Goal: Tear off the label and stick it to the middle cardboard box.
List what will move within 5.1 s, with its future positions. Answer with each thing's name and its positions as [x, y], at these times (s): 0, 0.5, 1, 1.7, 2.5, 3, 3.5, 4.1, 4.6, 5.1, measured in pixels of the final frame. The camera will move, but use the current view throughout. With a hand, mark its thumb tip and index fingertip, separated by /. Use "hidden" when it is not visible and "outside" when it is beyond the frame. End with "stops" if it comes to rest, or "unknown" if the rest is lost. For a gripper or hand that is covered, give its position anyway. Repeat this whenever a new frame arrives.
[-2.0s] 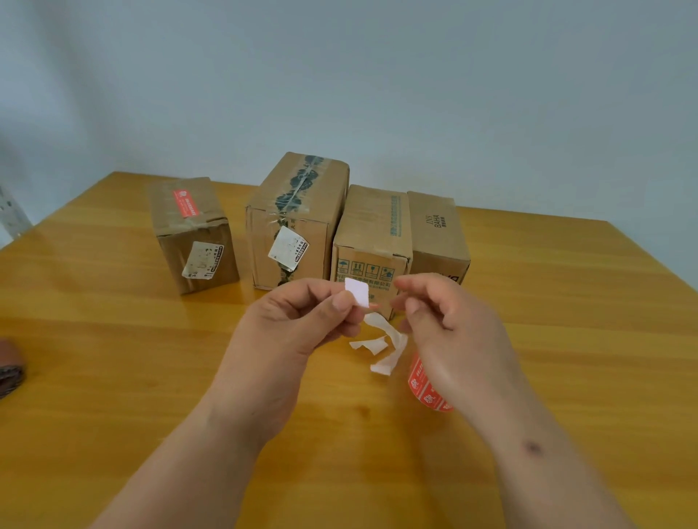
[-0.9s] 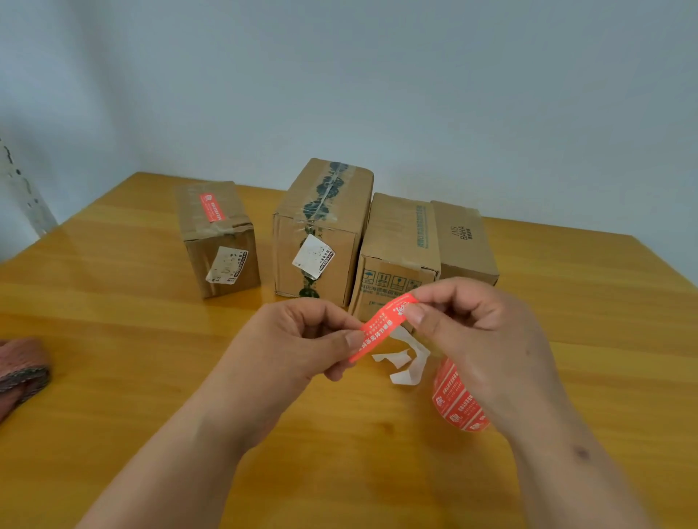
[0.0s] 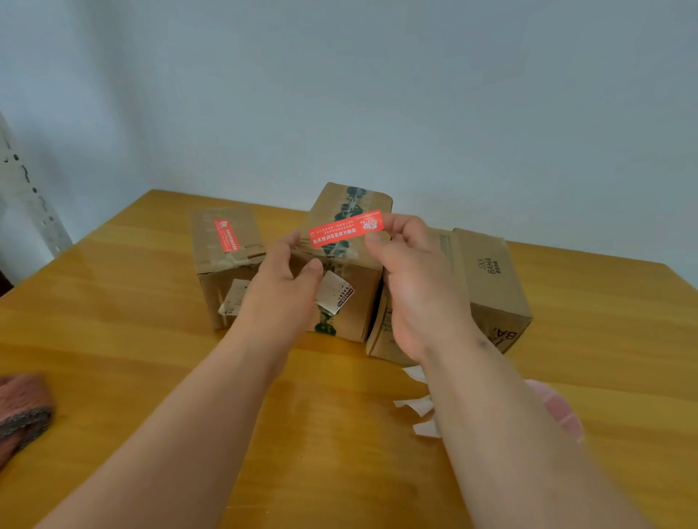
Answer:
large cardboard box with green patterned tape: [340, 262] [297, 349] [306, 393] [302, 408] stops
red label sticker: [346, 228] [288, 427] [275, 378] [262, 363] [264, 371] [269, 361] [270, 365] [275, 364] [278, 367] [294, 363]
left hand: [318, 254]/[301, 220] [269, 321]/[246, 286] [247, 372]/[259, 315] [260, 330]/[250, 365] [269, 329]/[254, 361] [261, 331]/[241, 358] [272, 330]/[260, 359] [268, 337]/[253, 363] [278, 336]/[263, 317] [308, 328]/[276, 305]
right hand: [365, 234]/[361, 219] [350, 398]/[333, 364] [365, 282]/[353, 302] [339, 290]/[338, 330] [321, 305]/[327, 334] [322, 309]/[328, 329] [326, 313]/[330, 330] [319, 314]/[326, 329] [329, 319]/[352, 298] [339, 297]/[356, 278]

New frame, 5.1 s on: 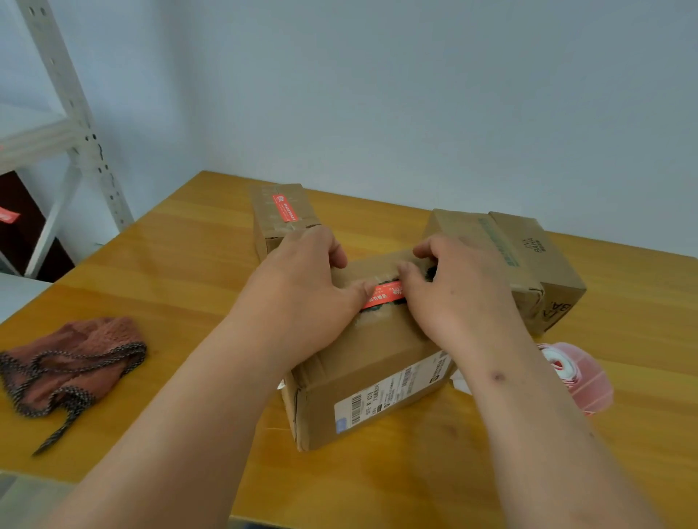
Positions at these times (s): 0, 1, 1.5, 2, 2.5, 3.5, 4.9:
large cardboard box with green patterned tape: [364, 351] [364, 351] [364, 351] [364, 351] [364, 362] [342, 356] [359, 317]
roll of red labels: [567, 374] [567, 374] [567, 374] [567, 374] [567, 374] [567, 374] [550, 393]
left hand: [377, 276]/[348, 258] [356, 285]/[354, 259] [336, 283]/[344, 256] [376, 314]/[345, 276] [314, 288]/[303, 250] [243, 243]/[252, 287] [545, 391]/[573, 387]
right hand: [399, 255]/[411, 242] [397, 261]/[405, 240] [420, 258]/[406, 251] [405, 271]/[407, 255] [427, 264]/[435, 240] [425, 332]/[429, 256] [562, 405]/[562, 390]

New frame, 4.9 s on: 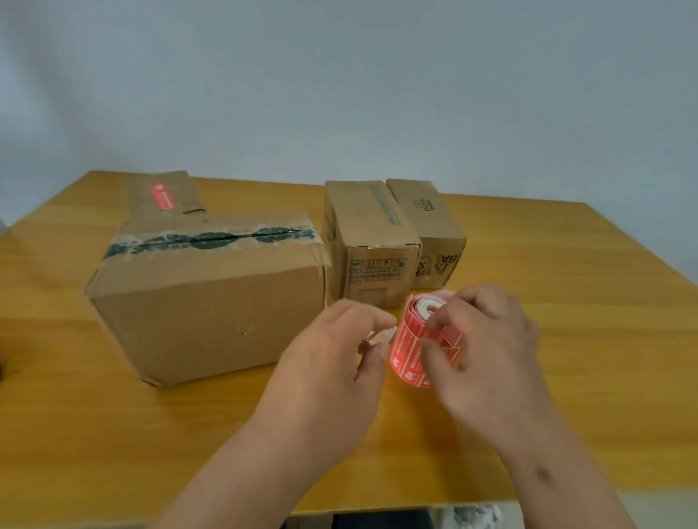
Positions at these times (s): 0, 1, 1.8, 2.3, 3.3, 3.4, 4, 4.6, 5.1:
red label sticker: hidden [385, 373] [393, 373] [388, 382] [384, 386] [385, 383] [387, 376] [393, 360] [400, 360]
roll of red labels: [425, 338] [432, 324] [427, 315] [426, 317] [426, 318] [426, 316] [430, 318] stops
curled strip of red labels: [420, 356] [420, 371] [414, 372] [405, 382] [403, 382] [404, 381] [413, 374] [415, 364] [424, 371]
left hand: [394, 333]/[415, 324] [399, 340]/[401, 353] [408, 336]/[406, 359] [403, 339]/[398, 366] [403, 341]/[396, 367] [401, 341]/[395, 364] [410, 328]/[402, 358] [412, 312]/[420, 333] [423, 329]/[413, 352]
right hand: [425, 346]/[424, 332] [406, 364]/[409, 352] [404, 355]/[407, 359] [397, 360]/[417, 370] [399, 367]/[422, 373] [402, 366]/[426, 372] [403, 372]/[416, 365] [405, 360]/[425, 357] [402, 359]/[430, 366]

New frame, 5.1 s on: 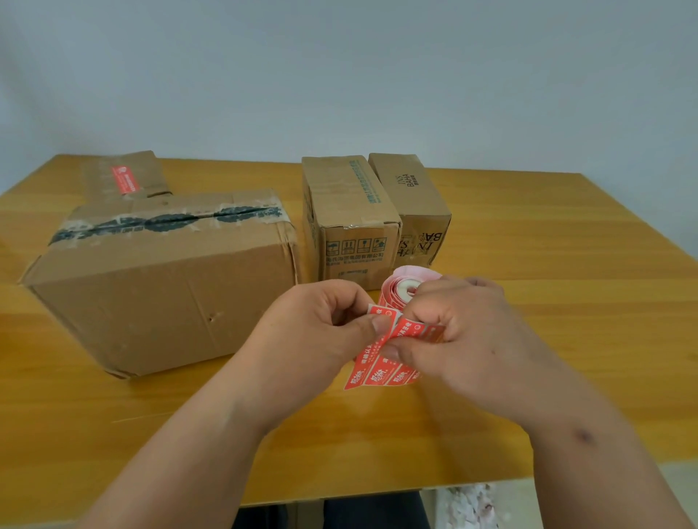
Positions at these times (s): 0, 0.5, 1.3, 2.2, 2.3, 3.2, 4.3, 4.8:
red label sticker: [371, 347] [371, 335] [371, 326] [381, 324] [380, 324] [375, 313] [357, 296] [375, 310]
roll of red labels: [407, 296] [408, 294] [413, 289] [409, 291] [409, 290] [409, 296] [403, 310] [397, 316]
curled strip of red labels: [399, 357] [396, 352] [402, 345] [413, 347] [413, 348] [414, 336] [414, 305] [357, 384]
left hand: [395, 314]/[385, 339] [392, 296]/[390, 325] [388, 306]/[383, 326] [397, 316]/[390, 339] [395, 317]/[388, 339] [385, 312]/[377, 324] [365, 300]/[364, 307] [382, 313]/[374, 319]
right hand: [376, 345]/[406, 351] [381, 346]/[403, 349] [374, 342]/[398, 345] [370, 343]/[371, 332] [370, 338]/[372, 331] [376, 340]/[388, 349] [379, 321]/[387, 264] [403, 260]/[395, 281]

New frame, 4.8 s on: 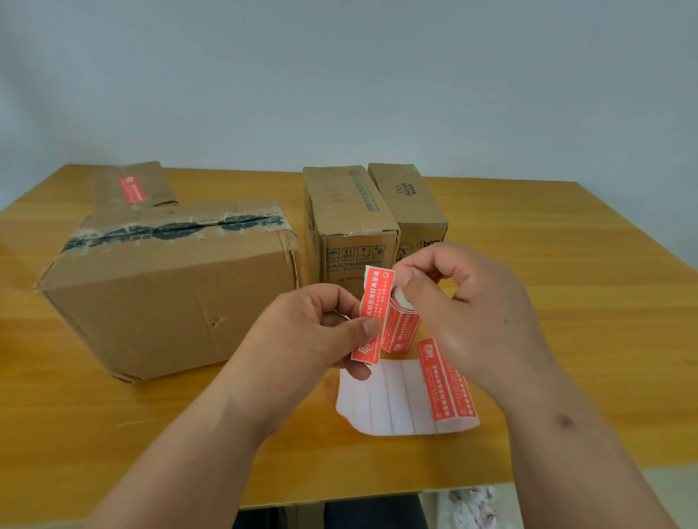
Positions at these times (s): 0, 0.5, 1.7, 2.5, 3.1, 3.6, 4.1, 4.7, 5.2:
red label sticker: [373, 314] [374, 324] [351, 309] [272, 251] [290, 250] [355, 264] [320, 272] [303, 256] [310, 205]
white backing paper strip: hidden hidden [354, 306] [395, 260] [323, 321] stops
left hand: [380, 317]/[373, 323] [382, 302]/[366, 298] [355, 304]/[356, 316] [245, 253]/[259, 249] [253, 258]/[268, 248] [280, 291]/[301, 272] [314, 286]/[325, 289] [301, 291]/[309, 252] [233, 252]/[235, 216]
right hand: [400, 266]/[393, 287] [398, 278]/[395, 303] [353, 292]/[360, 322] [417, 245]/[404, 268] [359, 248]/[349, 247] [360, 241]/[363, 226] [339, 249]/[339, 220] [306, 254]/[303, 272] [314, 188]/[312, 220]

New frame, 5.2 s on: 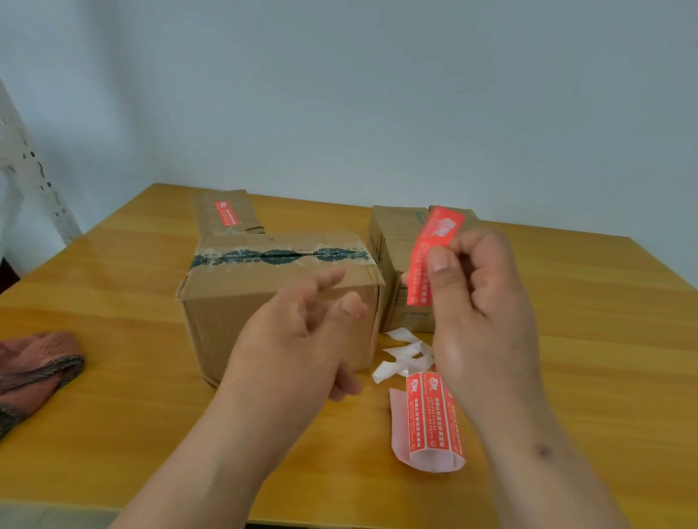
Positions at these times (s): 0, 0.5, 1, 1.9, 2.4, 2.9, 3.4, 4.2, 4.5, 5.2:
large cardboard box with green patterned tape: [280, 305] [280, 305] [280, 305] [280, 305] [280, 305] [280, 305] [280, 305] [280, 305] [280, 305] [286, 255]
red label sticker: [431, 254] [282, 266] [266, 235] [266, 254] [268, 257] [276, 258] [279, 262] [269, 262] stops
left hand: [357, 286]/[352, 253] [265, 237]/[266, 229] [234, 222]/[235, 186] [233, 242]/[242, 236] [233, 245]/[248, 240] [233, 247]/[244, 255] [240, 240]/[252, 243] [225, 245]/[240, 224] [229, 249]/[228, 247] [291, 273]/[275, 242]
right hand: [436, 241]/[430, 267] [296, 271]/[312, 247] [296, 217]/[289, 224] [290, 237]/[282, 244] [290, 237]/[281, 245] [315, 240]/[300, 227] [325, 233]/[309, 228] [318, 236]/[302, 232] [280, 299]/[287, 250] [299, 254]/[303, 222]

